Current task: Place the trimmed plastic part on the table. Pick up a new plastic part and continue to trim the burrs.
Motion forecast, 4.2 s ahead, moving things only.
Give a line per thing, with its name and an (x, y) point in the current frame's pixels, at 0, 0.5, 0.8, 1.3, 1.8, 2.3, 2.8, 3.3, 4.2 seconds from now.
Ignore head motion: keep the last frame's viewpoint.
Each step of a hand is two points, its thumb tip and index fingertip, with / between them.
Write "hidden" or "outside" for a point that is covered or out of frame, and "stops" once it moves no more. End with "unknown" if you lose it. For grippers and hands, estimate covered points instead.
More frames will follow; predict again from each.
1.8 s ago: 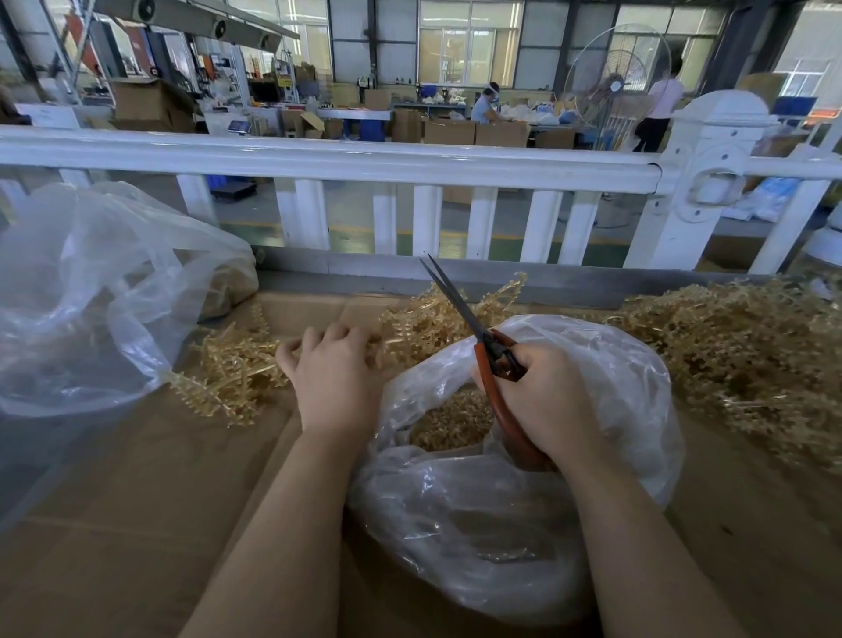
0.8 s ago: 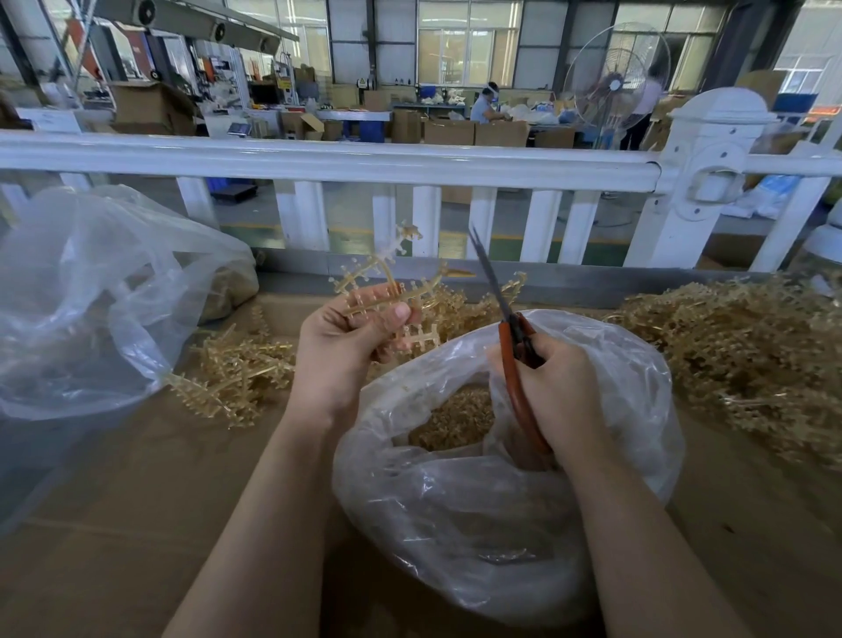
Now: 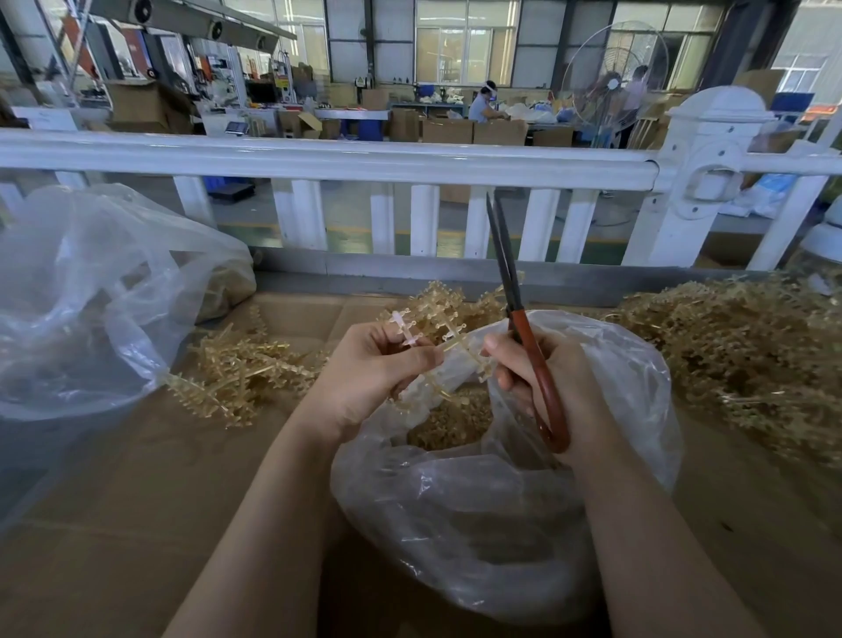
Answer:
red-handled scissors: (518, 320) (520, 313) (520, 312) (504, 316) (512, 311) (486, 346) (494, 333) (488, 343) (481, 360)
golden plastic sprig: (438, 353) (454, 342) (453, 349) (453, 355) (451, 363) (416, 341) (426, 361) (430, 366) (398, 342)
left hand: (443, 357)/(427, 372) (425, 332)/(449, 320) (478, 366)/(470, 338) (463, 348)/(456, 366) (471, 345)/(456, 362) (427, 315)/(434, 337) (452, 353)/(451, 351) (452, 350)/(454, 361) (406, 333)/(412, 325)
right hand: (487, 335)/(483, 350) (487, 323)/(479, 351) (475, 340)/(478, 345) (466, 351)/(468, 349) (464, 342)/(467, 346) (452, 366)/(464, 365) (459, 352)/(472, 357) (452, 362)/(474, 352) (447, 385)/(476, 365)

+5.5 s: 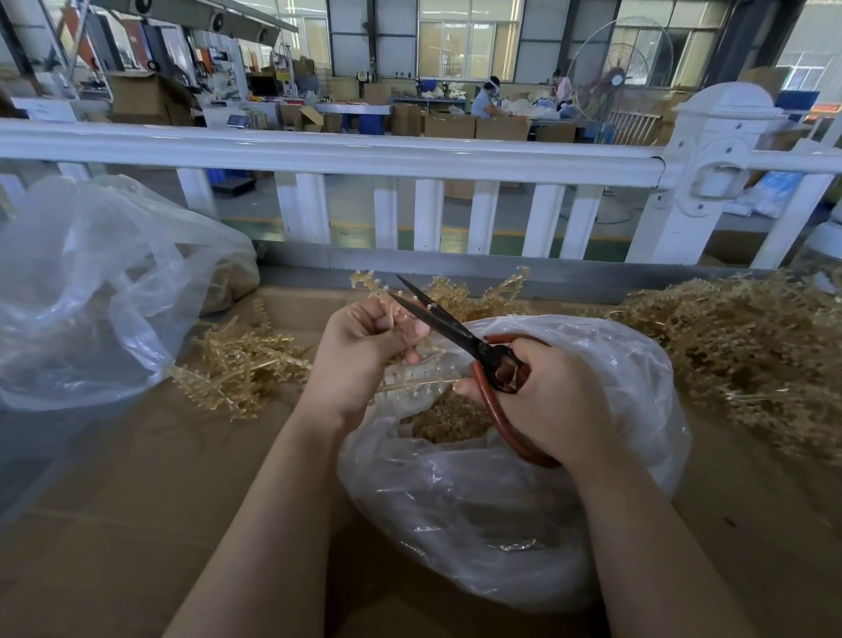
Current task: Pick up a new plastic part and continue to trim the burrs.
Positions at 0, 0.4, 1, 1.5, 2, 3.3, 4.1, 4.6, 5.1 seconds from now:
golden plastic sprig: (407, 337) (413, 340) (419, 346) (419, 348) (422, 351) (423, 356) (423, 358) (429, 360) (428, 362)
left hand: (426, 331)/(422, 332) (433, 336)/(420, 339) (439, 349)/(446, 338) (420, 320)/(443, 325) (427, 328)/(444, 328) (415, 320)/(427, 317) (433, 317)/(441, 321) (438, 320)/(449, 323) (419, 318)/(429, 314)

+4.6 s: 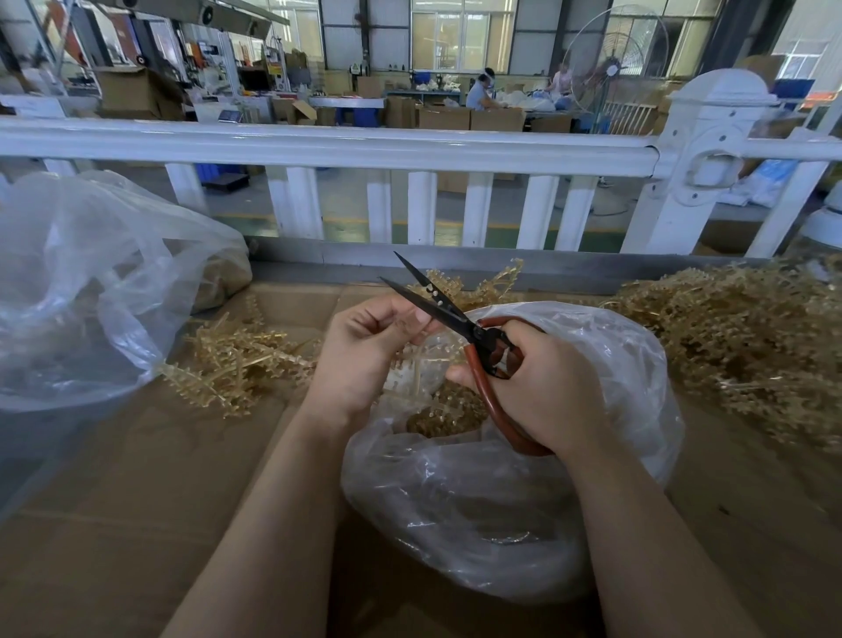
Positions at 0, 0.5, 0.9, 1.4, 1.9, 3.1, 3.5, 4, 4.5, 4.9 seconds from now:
red-handled scissors: (482, 339) (482, 343) (480, 342) (483, 341) (483, 339) (494, 325) (498, 317) (571, 284) (548, 286) (531, 290)
golden plastic sprig: (421, 354) (420, 356) (423, 358) (426, 359) (425, 360) (432, 364) (450, 350) (472, 308) (461, 310) (459, 316)
left hand: (429, 313)/(440, 316) (411, 312)/(420, 308) (411, 308)/(431, 309) (415, 310)/(430, 314) (418, 309)/(431, 308) (421, 316)/(428, 323) (460, 325)/(448, 282) (475, 347)/(466, 345) (467, 348)/(470, 349) (466, 354)/(466, 348)
right hand: (445, 368)/(473, 347) (447, 366)/(476, 354) (446, 365)/(470, 351) (449, 366)/(468, 340) (449, 367)/(472, 354) (453, 353)/(475, 346) (463, 345)/(471, 340) (520, 307)/(511, 316) (500, 310)/(502, 319) (488, 315)/(493, 318)

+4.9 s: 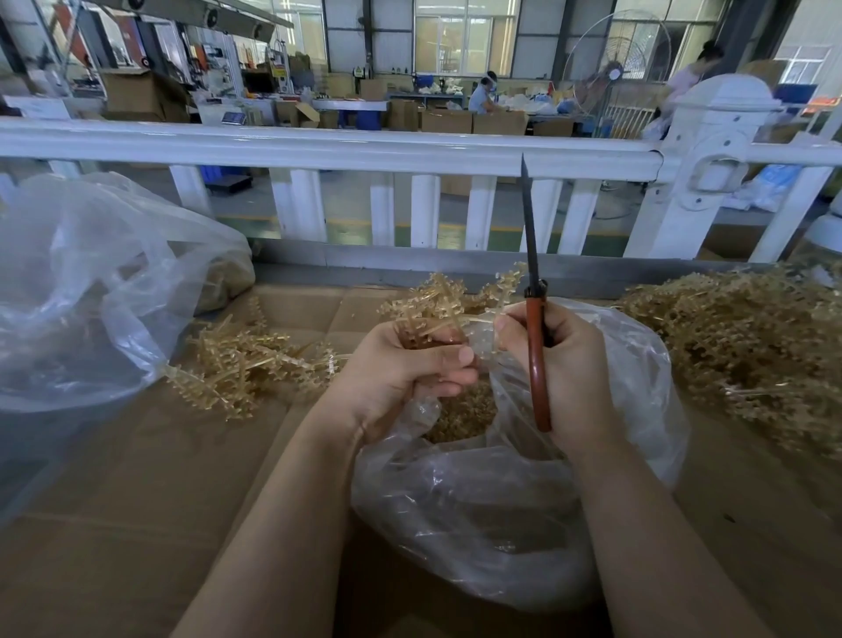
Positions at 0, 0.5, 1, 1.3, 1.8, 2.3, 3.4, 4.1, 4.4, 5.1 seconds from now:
red-handled scissors: (535, 295) (484, 330) (476, 341) (474, 342) (476, 341) (478, 340) (478, 339) (483, 336) (483, 342) (479, 342)
golden plastic sprig: (463, 320) (396, 285) (396, 280) (394, 279) (394, 278) (398, 283) (402, 288) (407, 285) (401, 288) (398, 296)
left hand: (470, 359)/(470, 352) (422, 313)/(412, 306) (422, 311)/(421, 305) (425, 310)/(420, 307) (425, 311)/(423, 303) (435, 317)/(434, 309) (433, 332)/(429, 328) (424, 311)/(426, 311) (422, 312)/(419, 312) (422, 315)/(428, 308)
right hand: (492, 319)/(497, 322) (440, 366)/(479, 342) (434, 378)/(473, 348) (433, 380)/(467, 347) (437, 376)/(472, 352) (445, 371)/(480, 352) (446, 369)/(476, 351) (449, 365)/(477, 343) (447, 375)/(483, 355) (445, 374)/(481, 353)

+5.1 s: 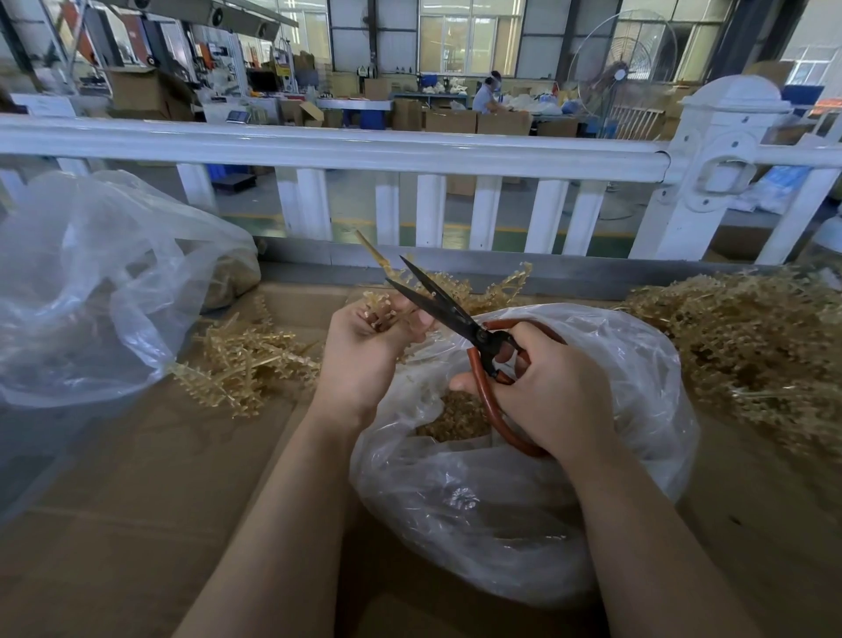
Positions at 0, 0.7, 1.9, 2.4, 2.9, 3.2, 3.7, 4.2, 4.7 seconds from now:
golden plastic sprig: (405, 296) (411, 315) (430, 319) (430, 317) (430, 318) (434, 320) (434, 320) (448, 321) (449, 320)
left hand: (430, 314)/(435, 307) (412, 299)/(422, 300) (430, 319)/(432, 329) (431, 315)/(437, 321) (430, 318)/(427, 311) (435, 324)/(437, 316) stops

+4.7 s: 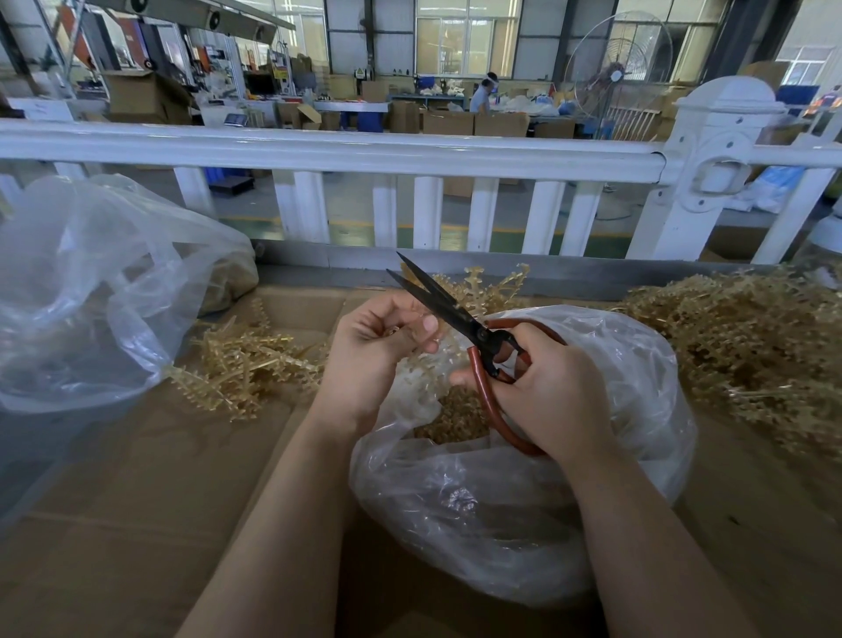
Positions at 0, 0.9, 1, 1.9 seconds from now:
red-handled scissors: (485, 341) (492, 322) (494, 323) (546, 297)
golden plastic sprig: (445, 322) (446, 310) (448, 311) (483, 299)
left hand: (434, 325)/(436, 317) (439, 322)/(439, 317) (443, 325)/(442, 318) (459, 346)/(464, 352)
right hand: (451, 366)/(486, 346) (456, 350)/(470, 340) (458, 353)/(470, 345) (502, 318)/(499, 329)

